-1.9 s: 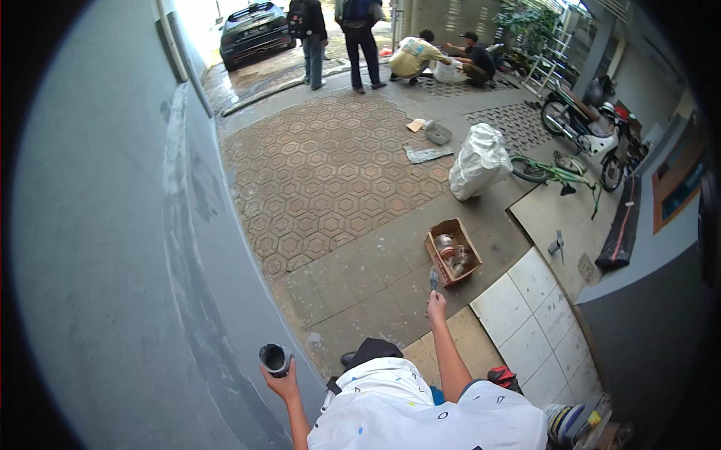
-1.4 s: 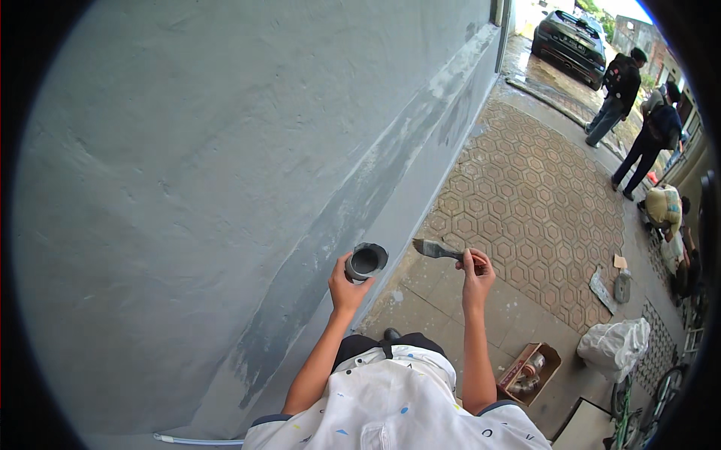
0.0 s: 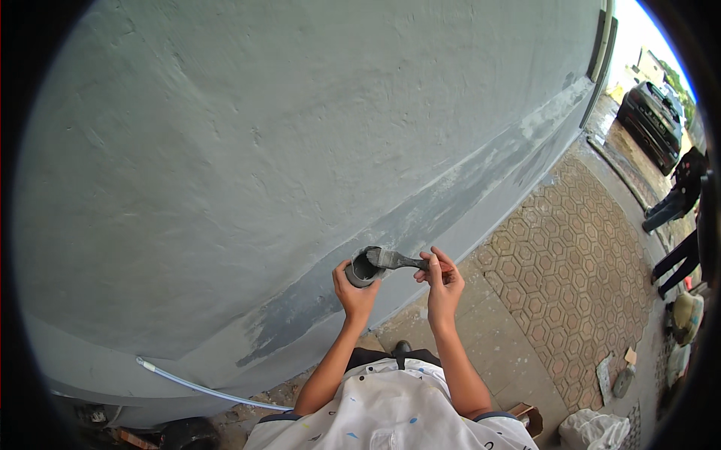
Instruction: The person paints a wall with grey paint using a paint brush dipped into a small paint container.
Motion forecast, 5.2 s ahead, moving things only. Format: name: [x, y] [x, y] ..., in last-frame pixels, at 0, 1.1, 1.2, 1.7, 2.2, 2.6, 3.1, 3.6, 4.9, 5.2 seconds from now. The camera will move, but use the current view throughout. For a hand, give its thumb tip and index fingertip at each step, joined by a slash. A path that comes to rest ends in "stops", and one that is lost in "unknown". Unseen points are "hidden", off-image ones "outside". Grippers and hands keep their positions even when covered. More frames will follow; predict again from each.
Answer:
small grey paint cup: [364, 268] [287, 315] [280, 322] [271, 323] [268, 327] [266, 328] [265, 334] [278, 346] [284, 323] [278, 327]
paint brush: [400, 261] [304, 251] [328, 220] [295, 266] [375, 182] [323, 243] [370, 191] [392, 162] [316, 238] [284, 272]
left hand: [375, 277]/[349, 263] [302, 316]/[282, 317] [296, 322]/[276, 323] [286, 324]/[266, 326] [281, 330]/[262, 329] [278, 330]/[260, 328] [276, 336]/[257, 337] [293, 345]/[271, 349] [299, 323]/[276, 323] [291, 328]/[270, 327]
right hand: [432, 259]/[428, 253] [318, 255]/[320, 246] [344, 230]/[345, 220] [312, 267]/[312, 257] [378, 199]/[384, 191] [330, 249]/[333, 240] [372, 206]/[379, 199] [401, 173]/[402, 164] [326, 249]/[328, 236] [295, 275]/[296, 267]

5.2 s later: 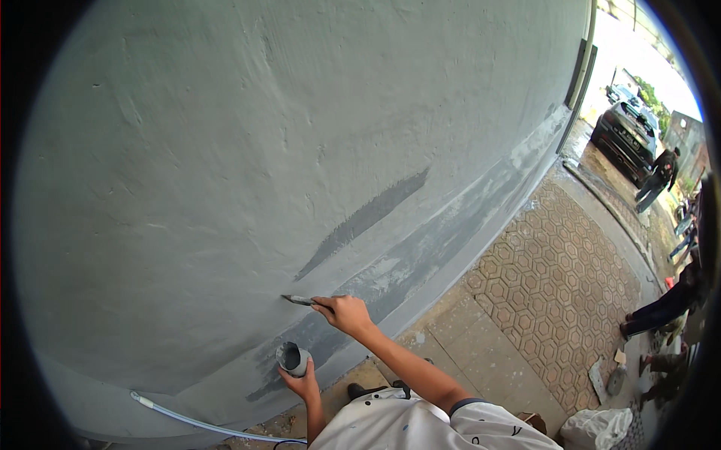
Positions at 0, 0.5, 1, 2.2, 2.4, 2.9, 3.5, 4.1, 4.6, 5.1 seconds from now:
small grey paint cup: [293, 359] [279, 367] [310, 370] [302, 384] [287, 384] [276, 363] [267, 368] [267, 370] [271, 378] [294, 395]
paint brush: [305, 301] [415, 212] [350, 250] [317, 317] [355, 266] [335, 297] [328, 299] [328, 267] [316, 308] [374, 268]
left hand: [307, 360]/[283, 360] [295, 369]/[272, 368] [327, 367]/[301, 370] [318, 380]/[294, 385] [303, 380]/[280, 385] [290, 363]/[268, 362] [281, 368]/[258, 366] [280, 370]/[259, 370] [286, 376]/[263, 378] [307, 388]/[286, 397]
right hand: [318, 305]/[318, 296] [415, 226]/[418, 221] [362, 267]/[360, 255] [329, 313]/[327, 310] [365, 269]/[362, 272] [338, 307]/[342, 300] [338, 312]/[339, 300] [340, 289]/[337, 273] [336, 314]/[325, 306] [384, 278]/[385, 275]

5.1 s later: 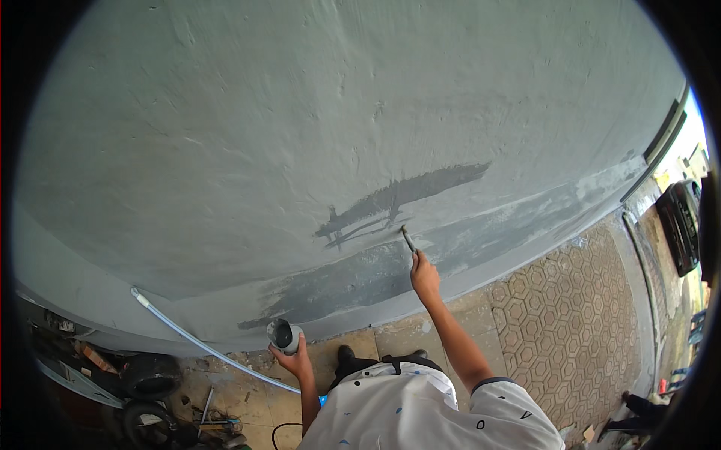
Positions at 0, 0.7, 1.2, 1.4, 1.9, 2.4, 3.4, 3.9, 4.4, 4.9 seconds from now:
small grey paint cup: [284, 335] [287, 332] [277, 313] [274, 302] [269, 300] [281, 302] [479, 304] [544, 365] [543, 387] [541, 373]
paint brush: [409, 242] [374, 267] [414, 229] [321, 263] [355, 250] [445, 229] [546, 354] [555, 424] [554, 422] [549, 394]
left hand: [299, 333]/[276, 334] [302, 332]/[278, 331] [291, 313]/[269, 310] [289, 306]/[267, 300] [282, 303]/[264, 297] [293, 308]/[274, 297] [473, 317]/[476, 292] [533, 371]/[551, 357] [533, 393]/[557, 379] [529, 379]/[553, 367]
right hand: [415, 256]/[417, 252] [378, 274]/[381, 271] [404, 245]/[412, 234] [341, 270]/[345, 259] [361, 265]/[369, 254] [435, 245]/[439, 241] [553, 365]/[548, 363] [550, 446]/[548, 441] [552, 440]/[550, 440] [547, 389]/[553, 393]

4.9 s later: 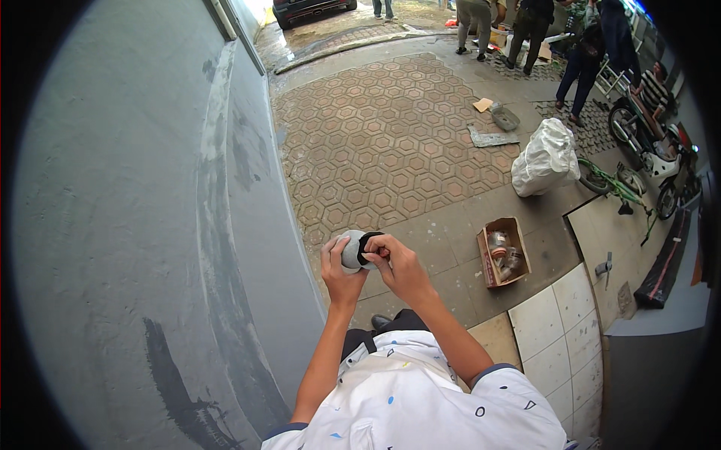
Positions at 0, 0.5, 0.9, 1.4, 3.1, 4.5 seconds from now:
small grey paint cup: [358, 250] [303, 269] [247, 385] outside outside outside
paint brush: [376, 252] [335, 247] [258, 354] [260, 445] [182, 311] [194, 334]
left hand: [367, 260]/[348, 238] [313, 281]/[285, 273] [262, 385]/[241, 397] outside outside outside
right hand: [368, 256]/[376, 246] [366, 237]/[362, 234] [277, 355]/[274, 349] [271, 440]/[268, 434] [201, 322]/[193, 317] [203, 337]/[202, 333]

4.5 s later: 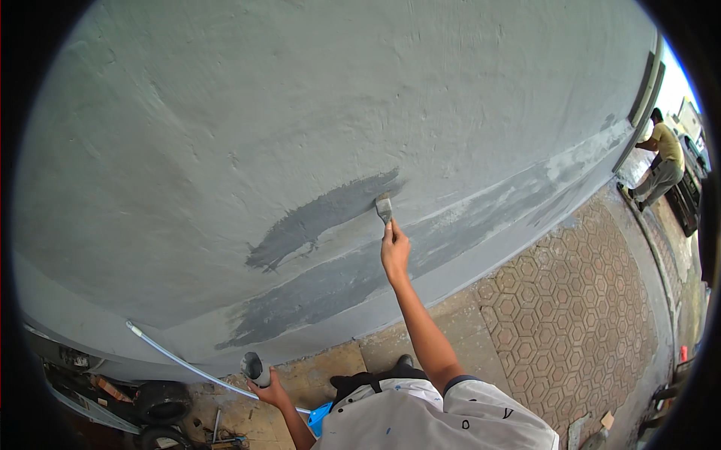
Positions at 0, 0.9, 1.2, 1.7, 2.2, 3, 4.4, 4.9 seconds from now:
small grey paint cup: [256, 369] [261, 370] [260, 365] [257, 357] [253, 362] [241, 328] [249, 309] [247, 308]
paint brush: [386, 214] [402, 204] [357, 240] [316, 263] [350, 238] [270, 288] [285, 284] [304, 266]
left hand: [270, 370]/[249, 375] [274, 369]/[253, 374] [274, 366]/[253, 371] [271, 357]/[250, 362] [267, 362]/[247, 366] [252, 328]/[234, 323] [260, 313]/[242, 300] [260, 310]/[240, 304]
right hand: [387, 228]/[390, 222] [396, 230]/[402, 214] [367, 250]/[368, 237] [329, 274]/[326, 260] [352, 256]/[355, 244] [284, 301]/[282, 287] [289, 299]/[290, 284] [312, 279]/[312, 269]

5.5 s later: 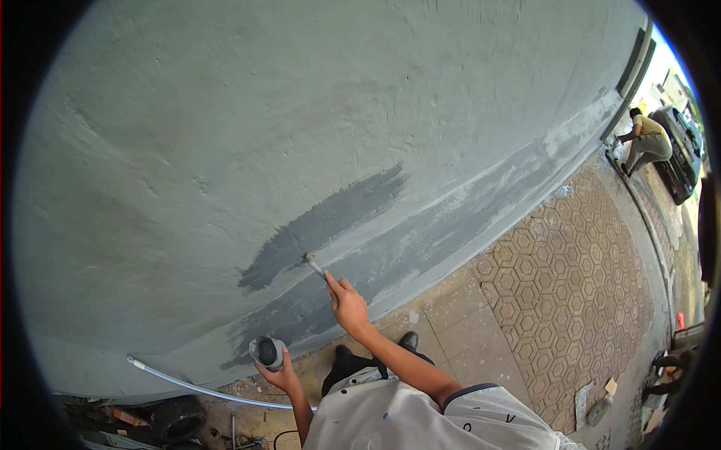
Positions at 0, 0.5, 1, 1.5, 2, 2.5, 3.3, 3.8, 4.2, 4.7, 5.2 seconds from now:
small grey paint cup: [267, 353] [274, 338] [261, 320] [255, 332] [291, 323] [322, 328] [322, 327] [264, 327] [240, 331] [244, 333] [252, 353]
paint brush: [318, 269] [406, 207] [381, 227] [296, 290] [337, 316] [333, 348] [359, 337] [324, 269] [291, 292] [281, 304] [320, 265]
left hand: [282, 349]/[256, 349] [289, 336]/[263, 333] [277, 322]/[252, 314] [267, 337]/[248, 326] [295, 332]/[277, 314] [327, 331]/[307, 320] [327, 334]/[305, 324] [279, 333]/[256, 330] [252, 334]/[233, 330] [258, 336]/[238, 332] [267, 352]/[245, 353]
right hand: [340, 283]/[337, 265] [404, 234]/[408, 217] [397, 240]/[393, 226] [306, 304]/[305, 289] [346, 329]/[354, 322] [331, 346]/[337, 350] [376, 344]/[381, 340] [328, 288]/[335, 287] [302, 304]/[308, 303] [298, 311]/[303, 307] [327, 284]/[333, 281]

